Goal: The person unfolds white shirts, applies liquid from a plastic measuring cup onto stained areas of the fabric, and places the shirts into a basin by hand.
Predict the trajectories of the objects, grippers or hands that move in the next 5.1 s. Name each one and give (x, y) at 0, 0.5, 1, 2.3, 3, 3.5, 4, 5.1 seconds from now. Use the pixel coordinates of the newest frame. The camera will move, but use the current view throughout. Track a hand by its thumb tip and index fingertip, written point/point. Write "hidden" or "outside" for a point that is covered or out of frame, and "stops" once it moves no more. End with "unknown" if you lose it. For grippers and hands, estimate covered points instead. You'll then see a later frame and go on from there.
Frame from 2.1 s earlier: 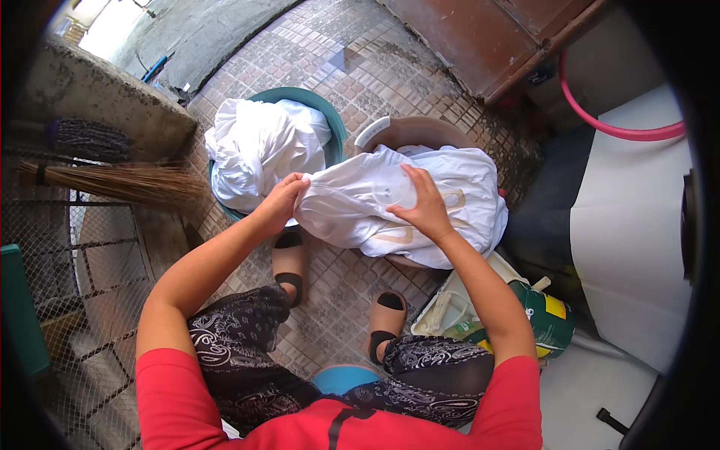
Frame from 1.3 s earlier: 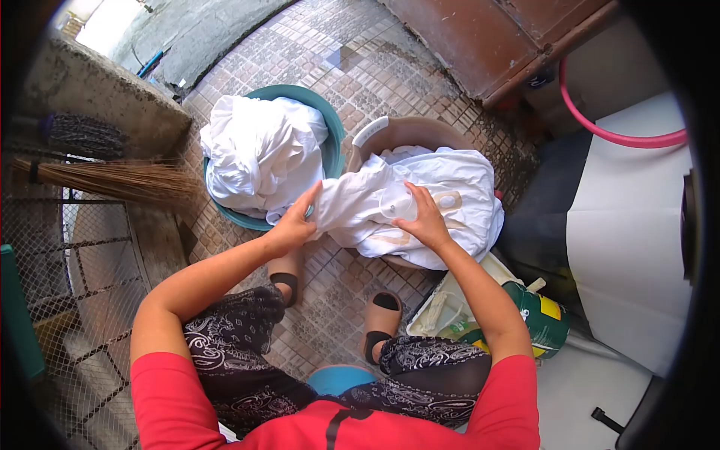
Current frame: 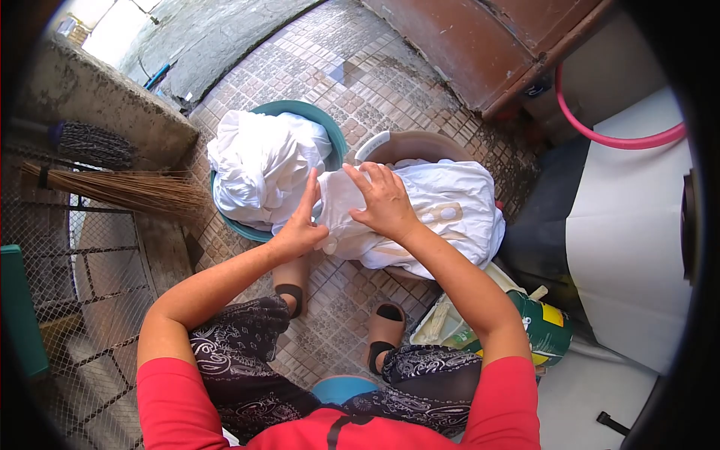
white shirt with number 18: (425, 216) (433, 214) (431, 214) (418, 210) (412, 217) (382, 207) (378, 208) (337, 191)
clear plastic cup: (358, 195) (366, 186) (377, 206) (378, 212) (371, 301) (384, 296) (384, 289) (393, 290)
left hand: (322, 228)/(310, 168) (317, 227)/(309, 166) (316, 222)/(303, 162) (322, 207)/(305, 159) (265, 190)/(297, 149) (216, 192)/(238, 154) (208, 188)/(230, 152) (235, 173)/(241, 151)
right hand: (355, 209)/(349, 166) (368, 206)/(376, 160) (377, 223)/(384, 180) (381, 231)/(386, 189) (376, 322)/(366, 280) (388, 313)/(379, 277) (391, 307)/(384, 273) (402, 298)/(398, 281)

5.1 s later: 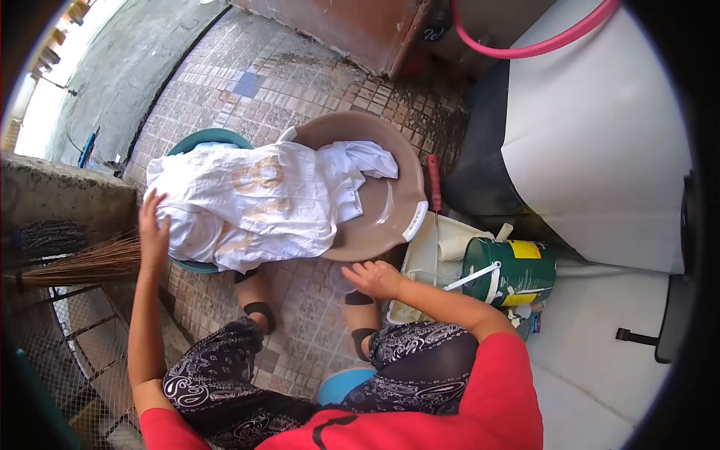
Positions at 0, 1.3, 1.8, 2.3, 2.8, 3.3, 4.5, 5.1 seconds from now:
white shirt with number 18: (257, 202) (250, 182) (282, 172) (270, 211) (267, 217) (268, 219) (233, 262) (193, 280)
clear plastic cup: (343, 278) (343, 272) (344, 276) (344, 279) (342, 276) (340, 281) (259, 294) (247, 317)
left hand: (162, 220)/(160, 198) (265, 201)/(261, 186) (222, 238)/(227, 229) (272, 290)/(277, 285) (274, 299)/(284, 294) (270, 304)/(282, 298) (209, 301)/(202, 296) (192, 311)/(191, 302)
right hand: (358, 282)/(347, 268) (357, 153)/(352, 151) (412, 170)/(412, 164) (355, 299)/(364, 270) (345, 292)/(352, 259) (356, 294)/(341, 254) (269, 322)/(250, 254) (256, 329)/(253, 287)

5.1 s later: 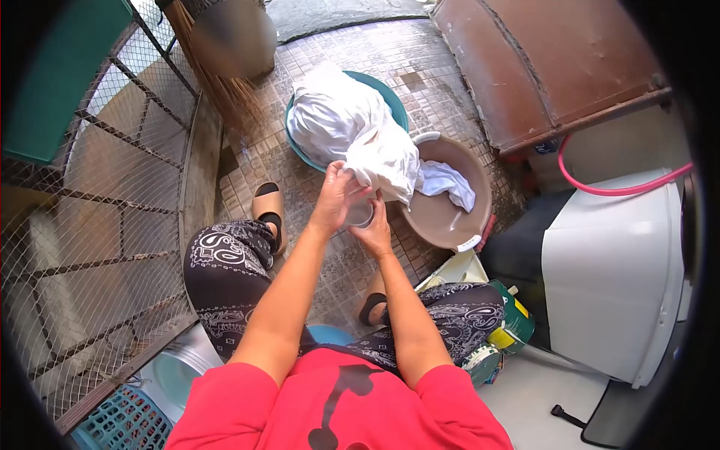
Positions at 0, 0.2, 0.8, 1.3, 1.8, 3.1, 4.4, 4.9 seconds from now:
white shirt with number 18: (377, 152) (381, 153) (374, 178) (368, 184) (369, 176) stops
clear plastic cup: (359, 211) (360, 209) (333, 247) (397, 222) (367, 210) (363, 208) (365, 204) (351, 211)
left hand: (350, 169)/(346, 164) (367, 178)/(365, 171) (336, 210)/(344, 207) (344, 197)/(352, 188) (353, 195)/(368, 193) (363, 202)/(365, 189) (325, 198)/(329, 173) (320, 198)/(322, 172)
right hand: (347, 227)/(371, 198) (344, 217)/(373, 192) (332, 269)/(344, 227) (390, 242)/(403, 202) (360, 224)/(375, 186) (365, 221)/(371, 184) (369, 216)/(373, 180) (359, 225)/(359, 187)

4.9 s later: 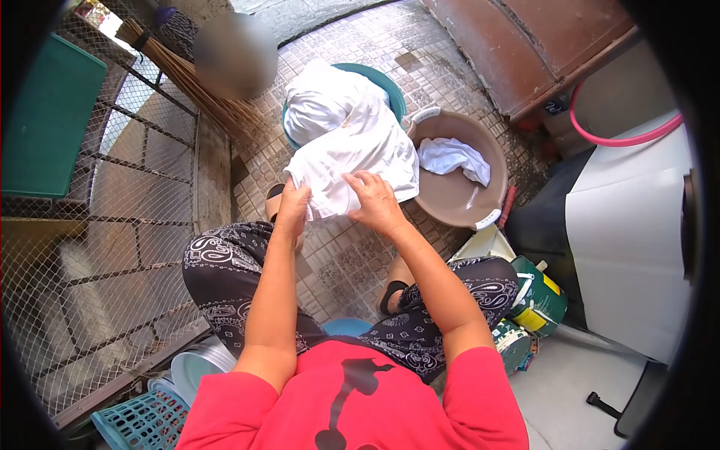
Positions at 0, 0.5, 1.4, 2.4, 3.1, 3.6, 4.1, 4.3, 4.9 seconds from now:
white shirt with number 18: (354, 157) (355, 158) (358, 163) (351, 157) (346, 154) (340, 149) (337, 155) (329, 159) (339, 139)
clear plastic cup: (341, 198) (340, 194) (426, 162) (441, 138) (435, 136) (401, 145) (377, 110) (363, 136) (389, 164)
left hand: (310, 190)/(310, 165) (312, 190)/(313, 166) (303, 190)/(301, 167) (276, 171)/(287, 152) (299, 185)/(300, 178) (297, 188)/(297, 176) (301, 189)/(307, 179) (295, 186)/(301, 177) (290, 160)/(299, 147)
right hand: (355, 212)/(348, 174) (353, 207)/(347, 170) (415, 174)/(440, 148) (431, 146)/(453, 124) (427, 149)/(449, 118) (393, 157)/(411, 126) (364, 125)/(388, 102) (356, 146)/(377, 124) (392, 166)/(393, 148)

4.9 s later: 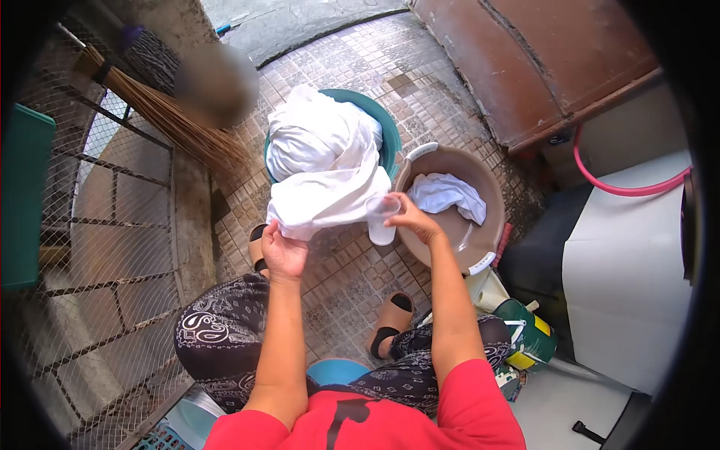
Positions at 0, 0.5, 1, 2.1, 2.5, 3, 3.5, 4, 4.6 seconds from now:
white shirt with number 18: (328, 193) (336, 157) (318, 130) (339, 48) (326, 38) (310, 57) (253, 141) (234, 166) (227, 168)
clear plastic cup: (382, 217) (404, 239) (461, 222) (491, 210) (489, 200) (492, 195) (484, 209) (384, 283) (393, 277)
left hand: (274, 221)/(284, 201) (278, 28)/(306, 26) (273, 3)/(300, 14) unknown
right hand: (387, 222)/(388, 196) (405, 255)/(399, 203) (450, 237)/(461, 180) (477, 218)/(496, 175) (472, 211)/(495, 168) (476, 206)/(499, 166) (467, 230)/(487, 164) (387, 296)/(386, 265) (386, 266)/(390, 226)

